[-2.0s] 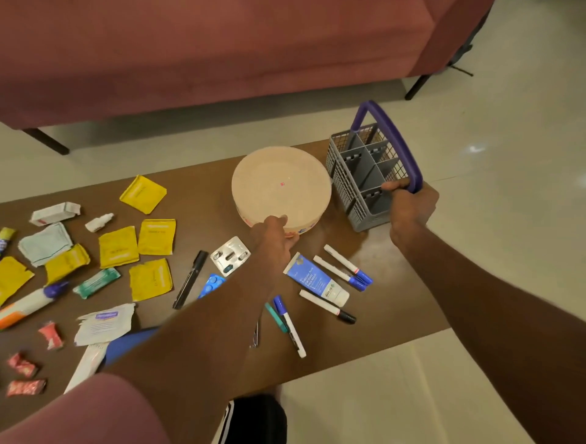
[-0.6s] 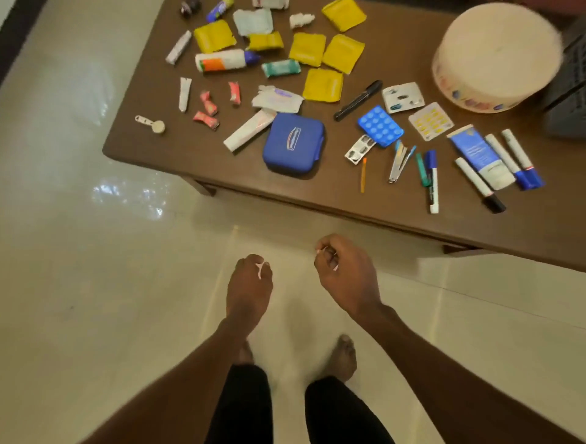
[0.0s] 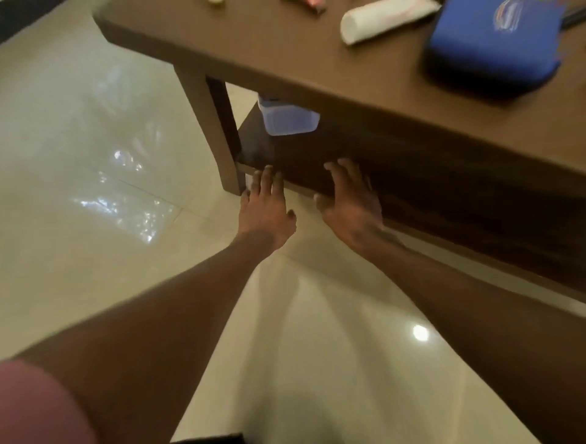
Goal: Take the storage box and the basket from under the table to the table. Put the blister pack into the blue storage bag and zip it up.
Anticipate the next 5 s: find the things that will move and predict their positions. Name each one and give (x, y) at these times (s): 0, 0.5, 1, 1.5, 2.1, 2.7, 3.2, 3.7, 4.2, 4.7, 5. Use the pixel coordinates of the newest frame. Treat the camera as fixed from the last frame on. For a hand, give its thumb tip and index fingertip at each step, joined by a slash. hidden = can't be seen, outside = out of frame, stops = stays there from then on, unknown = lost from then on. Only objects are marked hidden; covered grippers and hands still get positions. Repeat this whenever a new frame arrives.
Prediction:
clear storage box with gray lid: (288, 117) (288, 117) (284, 119) (301, 174) outside outside outside outside outside stops
blue zippered case: (495, 38) (495, 38) (495, 38) (495, 38) (495, 38) (495, 38) (495, 38) (495, 38) (492, 46) (471, 65) (516, 26)
left hand: (292, 211)/(276, 169) (286, 207)/(276, 156) (284, 182)/(277, 157) (282, 171)/(283, 175) (479, 335)/(391, 333) outside outside outside outside outside/(464, 28) outside
right hand: (317, 197)/(328, 164) (295, 124)/(322, 84) (309, 132)/(303, 111) (327, 220)/(325, 193) outside/(531, 297) unknown

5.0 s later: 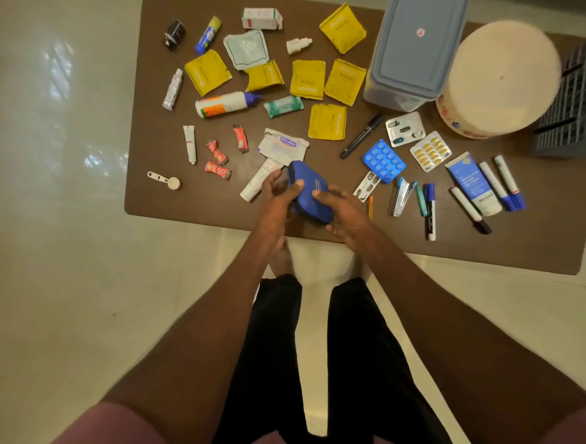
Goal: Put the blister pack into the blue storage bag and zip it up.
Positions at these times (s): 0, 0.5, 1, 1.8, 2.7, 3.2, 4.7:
blue zippered case: (309, 192) (308, 201) (325, 197) (320, 183) (313, 162) (315, 141) (340, 179)
left hand: (304, 186)/(293, 177) (320, 186)/(319, 174) (355, 167)/(345, 175) (337, 139)/(336, 155) (309, 164)/(299, 171) (319, 172)/(299, 160) (354, 152)/(356, 156)
right hand: (311, 192)/(323, 189) (330, 170)/(325, 178) (346, 167)/(351, 156) (350, 148)/(355, 138) (351, 168)/(342, 160) (344, 182)/(331, 178) (370, 158)/(358, 158)

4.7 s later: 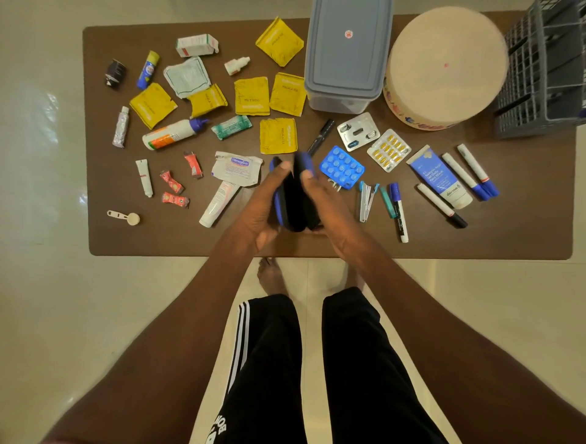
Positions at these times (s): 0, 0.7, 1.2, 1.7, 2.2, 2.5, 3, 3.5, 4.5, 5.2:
blue zippered case: (294, 192) (275, 200) (270, 206) (276, 206) (277, 206) (276, 208) (275, 208) (284, 207) (291, 203) (289, 202)
blue blister pack: (342, 168) (342, 168) (342, 168) (334, 162) (340, 169) (319, 176) (250, 226) (258, 217) (262, 213) (260, 218)
blister pack of yellow capsules: (388, 150) (388, 150) (388, 150) (388, 150) (388, 150) (388, 150) (388, 150) (388, 150) (395, 148) (261, 213)
left hand: (291, 165)/(299, 168) (236, 204)/(245, 195) (240, 205)/(246, 210) (245, 201)/(253, 205) (246, 201)/(257, 208) (230, 200)/(254, 211) (239, 206)/(257, 215) (257, 204)/(263, 213) (261, 200)/(261, 208) (246, 191)/(261, 202)
right hand: (306, 170)/(302, 170) (308, 184)/(322, 183) (316, 184)/(332, 173) (334, 169)/(353, 151) (340, 164)/(352, 154) (317, 171)/(327, 167) (255, 218)/(263, 209) (329, 169)/(327, 172) (399, 150)/(409, 142) (260, 212)/(271, 193)

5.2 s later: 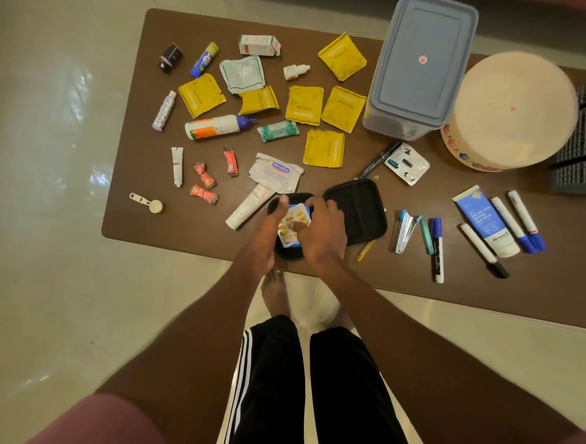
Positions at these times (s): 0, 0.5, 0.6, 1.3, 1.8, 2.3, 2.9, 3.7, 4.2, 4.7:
silver blister pack of dark capsules: (407, 163) (407, 163) (407, 163) (403, 162) (404, 164) (397, 160) (409, 171) (403, 169) (398, 170) (323, 204)
left hand: (284, 199)/(297, 213) (293, 214)/(293, 216) (292, 214)/(292, 215) (293, 214)/(290, 214) (294, 215)/(292, 214) (294, 215)/(293, 213) (294, 215)/(291, 214) (294, 215)/(290, 211) (294, 216)/(293, 212) (279, 199)/(293, 205)
right hand: (293, 224)/(308, 205) (391, 177)/(394, 171) (399, 173)/(407, 165) (396, 167)/(418, 144) (392, 166)/(408, 149) (387, 161)/(396, 153) (423, 165)/(421, 157) (405, 162)/(415, 154) (397, 167)/(404, 162) (325, 206)/(328, 203)

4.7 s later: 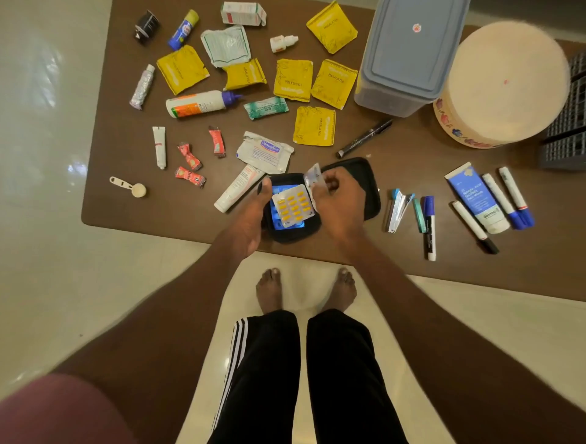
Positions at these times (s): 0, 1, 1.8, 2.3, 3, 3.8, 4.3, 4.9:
blue zippered case: (319, 199) (294, 204) (282, 198) (294, 194) (298, 193) (298, 192) (278, 210) (293, 210)
blue blister pack: (285, 209) (265, 215) (257, 215) (270, 215) (274, 219) (271, 211) hidden hidden
blister pack of yellow capsules: (293, 205) (282, 212) (273, 207) (286, 204) (290, 206) (293, 208) hidden hidden
silver blister pack of dark capsules: (315, 181) (270, 220) (255, 219) (270, 218) (276, 216) (283, 214) hidden hidden
small silver blister strip: hidden hidden (341, 197) (359, 191) (274, 210) (281, 212) hidden hidden
left hand: (270, 179)/(283, 186) (259, 209)/(252, 202) (260, 212)/(258, 206) (270, 210)/(269, 205) (266, 203)/(272, 203) (276, 201)/(270, 201) (248, 189)/(270, 195) (282, 207)/(284, 191)
right hand: (317, 185)/(320, 182) (362, 214)/(359, 201) (340, 205)/(355, 180) (365, 192)/(371, 183) (287, 237)/(282, 221) (344, 188)/(350, 171) (288, 253)/(278, 227) (329, 193)/(317, 191)

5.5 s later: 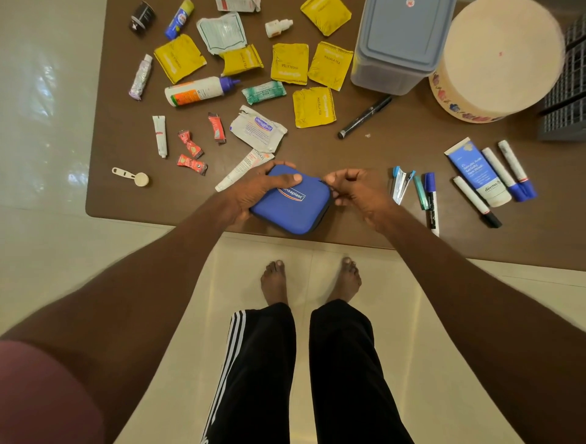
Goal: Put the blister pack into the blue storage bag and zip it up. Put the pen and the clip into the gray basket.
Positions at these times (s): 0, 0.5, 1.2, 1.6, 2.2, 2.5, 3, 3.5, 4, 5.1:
blue zippered case: (292, 199) (300, 166) (326, 164) (317, 165) (309, 166) (328, 163) (452, 167) outside outside outside
pair of white markers with blue caps: (511, 171) (511, 171) (511, 171) (511, 171) (511, 171) (511, 171) (511, 171) (511, 171) (511, 171) (495, 168)
left hand: (297, 178)/(294, 172) (292, 146)/(281, 151) (310, 159)/(304, 160) (309, 168)/(312, 156) (311, 166)/(303, 163) (324, 164)/(320, 160) (418, 149)/(418, 157) (502, 193)/(509, 178) (493, 226)/(516, 218) (432, 219)/(449, 212)
right hand: (328, 180)/(327, 182) (349, 173)/(342, 172) (358, 184)/(354, 182) (368, 174)/(363, 172) (326, 200)/(321, 200) (332, 199)/(330, 204) (447, 186)/(451, 188) outside outside (568, 141)/(556, 142)

